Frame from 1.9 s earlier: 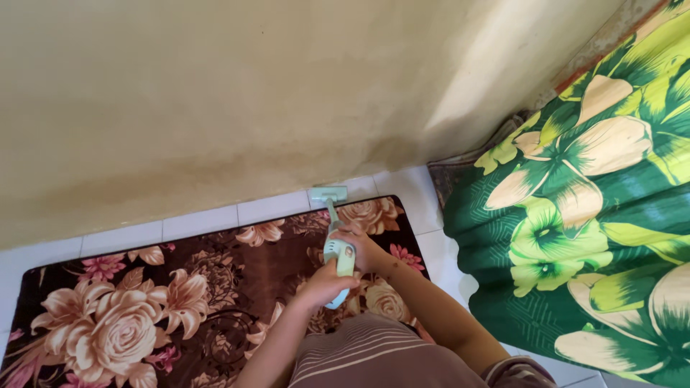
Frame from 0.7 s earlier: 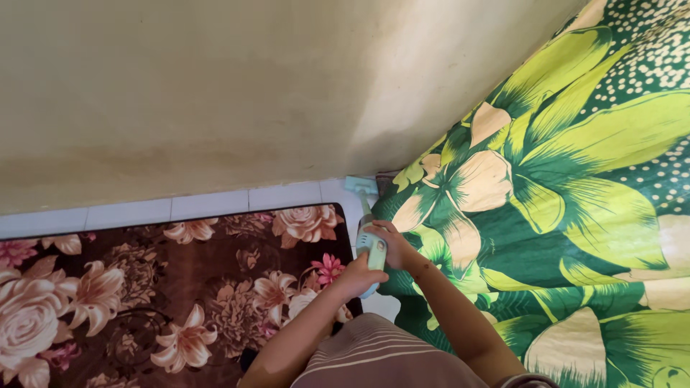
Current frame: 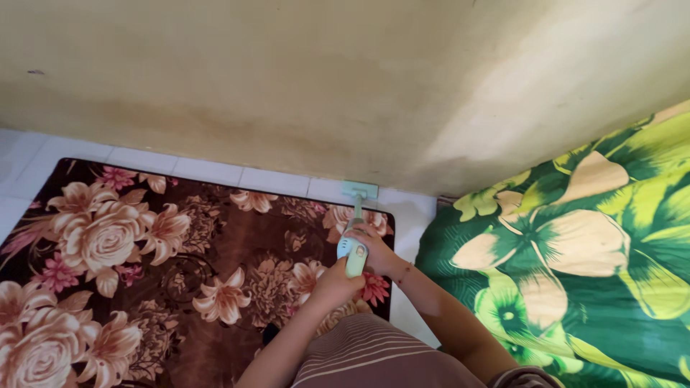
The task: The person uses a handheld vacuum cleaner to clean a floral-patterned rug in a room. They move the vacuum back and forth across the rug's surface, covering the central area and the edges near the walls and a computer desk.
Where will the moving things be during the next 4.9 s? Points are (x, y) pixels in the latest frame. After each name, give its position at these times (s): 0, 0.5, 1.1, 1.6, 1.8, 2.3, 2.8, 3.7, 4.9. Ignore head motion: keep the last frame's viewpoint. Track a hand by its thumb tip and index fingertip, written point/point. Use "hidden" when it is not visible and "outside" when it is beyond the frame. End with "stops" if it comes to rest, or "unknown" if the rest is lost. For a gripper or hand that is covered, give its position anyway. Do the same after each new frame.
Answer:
mint green handheld stick vacuum cleaner: (350, 242) (318, 247) (264, 247) (242, 228) (258, 223) (284, 200) (252, 204) (195, 226) (194, 221)
left hand: (362, 278)/(358, 264) (325, 293)/(322, 270) (262, 285)/(263, 268) (238, 266)/(246, 248) (251, 261)/(257, 243) (284, 229)/(288, 222) (248, 230)/(249, 221) (181, 263)/(195, 240) (195, 254)/(197, 235)
right hand: (351, 266)/(345, 236) (322, 268)/(318, 238) (270, 265)/(265, 239) (250, 252)/(246, 223) (265, 245)/(262, 217) (291, 221)/(287, 195) (259, 226)/(253, 201) (202, 245)/(203, 220) (207, 243)/(203, 215)

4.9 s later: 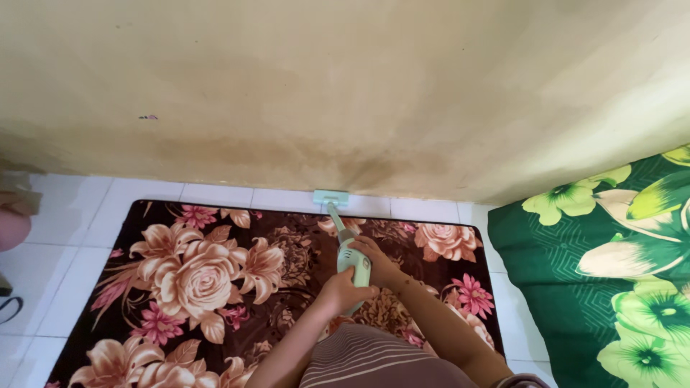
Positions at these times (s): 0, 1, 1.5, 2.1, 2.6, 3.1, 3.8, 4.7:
mint green handheld stick vacuum cleaner: (349, 254) (359, 222) (315, 237) (239, 240) (251, 243) (277, 242) (270, 232) (188, 232)
left hand: (376, 292)/(355, 270) (384, 247)/(368, 240) (325, 268)/(320, 254) (240, 270)/(239, 259) (242, 278)/(252, 259) (274, 279)/(277, 255) (266, 259)/(271, 247) (187, 267)/(188, 242)
right hand: (354, 277)/(349, 247) (359, 243)/(356, 216) (315, 259)/(316, 233) (238, 261)/(233, 239) (246, 262)/(251, 236) (272, 266)/(278, 235) (269, 253)/(275, 224) (190, 255)/(197, 226)

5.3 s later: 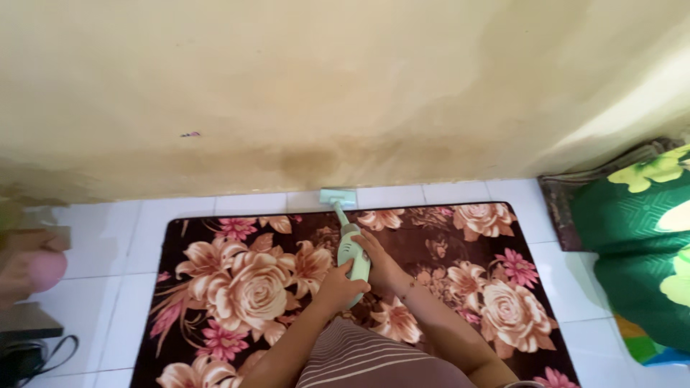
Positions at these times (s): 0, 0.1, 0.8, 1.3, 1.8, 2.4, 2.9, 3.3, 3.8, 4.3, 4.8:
mint green handheld stick vacuum cleaner: (349, 247) (366, 245) (354, 243) (284, 251) (274, 249) (287, 215) (242, 247) (175, 272) (193, 265) (261, 252) (268, 246)
left hand: (366, 288)/(350, 260) (382, 287)/(367, 259) (382, 290)/(363, 263) (301, 290)/(288, 268) (286, 295)/(272, 265) (304, 244)/(290, 224) (245, 285)/(238, 266) (172, 314)/(172, 289) (179, 316)/(186, 280) (252, 306)/(256, 267) (268, 297)/(267, 266)
right hand: (353, 273)/(354, 237) (368, 271)/(367, 236) (357, 271)/(350, 239) (290, 275)/(283, 244) (282, 273)/(274, 244) (292, 232)/(289, 207) (242, 275)/(245, 243) (181, 298)/(179, 263) (195, 290)/(189, 267) (266, 279)/(262, 256) (262, 271)/(260, 248)

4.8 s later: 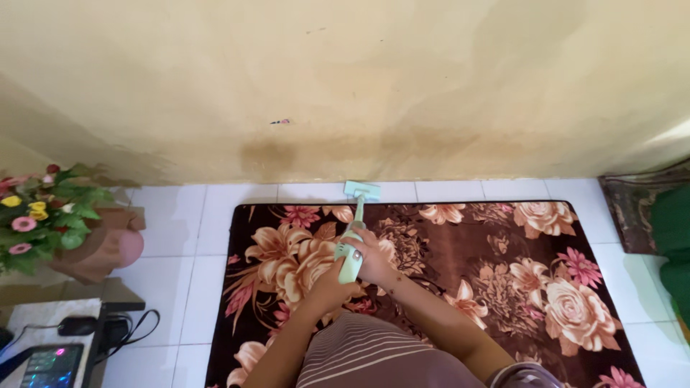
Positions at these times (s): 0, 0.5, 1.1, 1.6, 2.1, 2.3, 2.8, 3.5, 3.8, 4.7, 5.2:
mint green handheld stick vacuum cleaner: (350, 239) (285, 251) (294, 248) (286, 250) (276, 251) (293, 251) (356, 244) (368, 227) (340, 229) (200, 250) (203, 227)
left hand: (357, 291)/(349, 259) (304, 294)/(287, 265) (292, 303)/(291, 263) (289, 298)/(279, 261) (287, 301)/(274, 268) (304, 305)/(290, 265) (358, 297)/(356, 256) (381, 273)/(367, 237) (343, 271)/(336, 239) (212, 286)/(204, 261) (214, 256)/(199, 237)
right hand: (342, 264)/(342, 241) (290, 276)/(286, 251) (293, 270)/(294, 246) (283, 276)/(282, 251) (280, 278)/(275, 254) (294, 277)/(291, 253) (355, 272)/(352, 246) (366, 250)/(371, 219) (336, 254)/(340, 221) (212, 267)/(205, 241) (212, 245)/(208, 222)

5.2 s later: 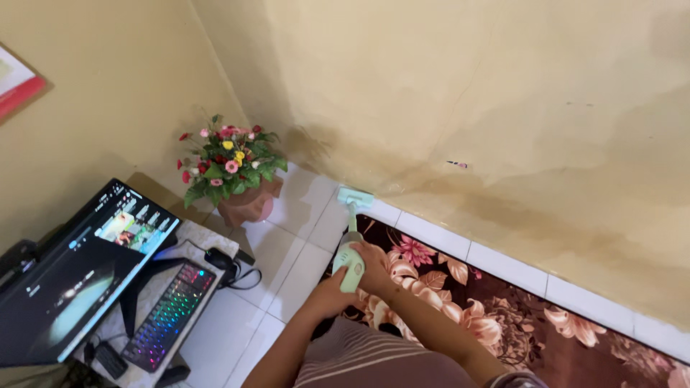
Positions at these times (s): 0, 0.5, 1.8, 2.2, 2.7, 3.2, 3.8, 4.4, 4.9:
mint green handheld stick vacuum cleaner: (348, 253) (371, 248) (300, 298) (293, 287) (294, 291) (335, 273) (367, 256) (324, 246) (311, 230)
left hand: (358, 299)/(343, 263) (398, 288)/(376, 257) (317, 338)/(295, 310) (306, 333)/(288, 299) (308, 328)/(290, 299) (364, 307)/(337, 281) (402, 284)/(372, 263) (347, 269)/(327, 255) (332, 251)/(314, 237)
right hand: (345, 271)/(350, 246) (370, 270)/(375, 237) (310, 323)/(301, 280) (298, 310)/(293, 274) (302, 308)/(293, 275) (343, 292)/(331, 261) (378, 277)/(362, 248) (331, 269)/(318, 237) (321, 249)/(308, 220)

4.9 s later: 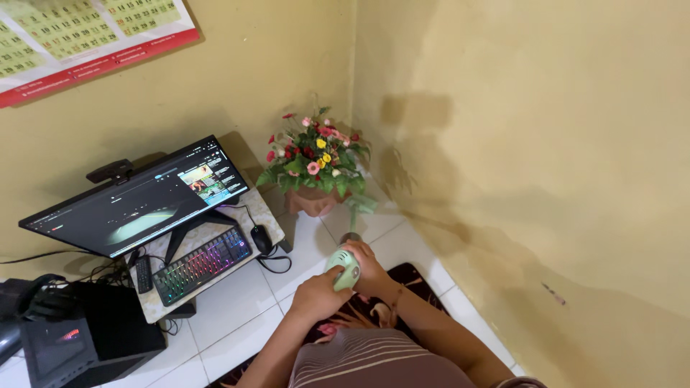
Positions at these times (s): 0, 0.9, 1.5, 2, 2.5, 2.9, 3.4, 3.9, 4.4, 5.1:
mint green handheld stick vacuum cleaner: (342, 259) (379, 209) (381, 194) (370, 220) (373, 257) (377, 260) (383, 267) (409, 288) (422, 336) outside
left hand: (349, 293)/(341, 268) (404, 225)/(385, 213) (406, 204)/(382, 199) (397, 237)/(372, 226) (393, 281)/(374, 262) (399, 285)/(377, 261) (405, 289)/(381, 267) (446, 311)/(415, 292) (469, 366)/(430, 348) outside
right hand: (342, 280)/(344, 247) (381, 230)/(372, 202) (385, 214)/(379, 188) (377, 237)/(367, 214) (378, 274)/(369, 245) (384, 280)/(375, 251) (389, 287)/(380, 257) (409, 305)/(402, 276) (417, 348)/(410, 322) outside/(378, 376)

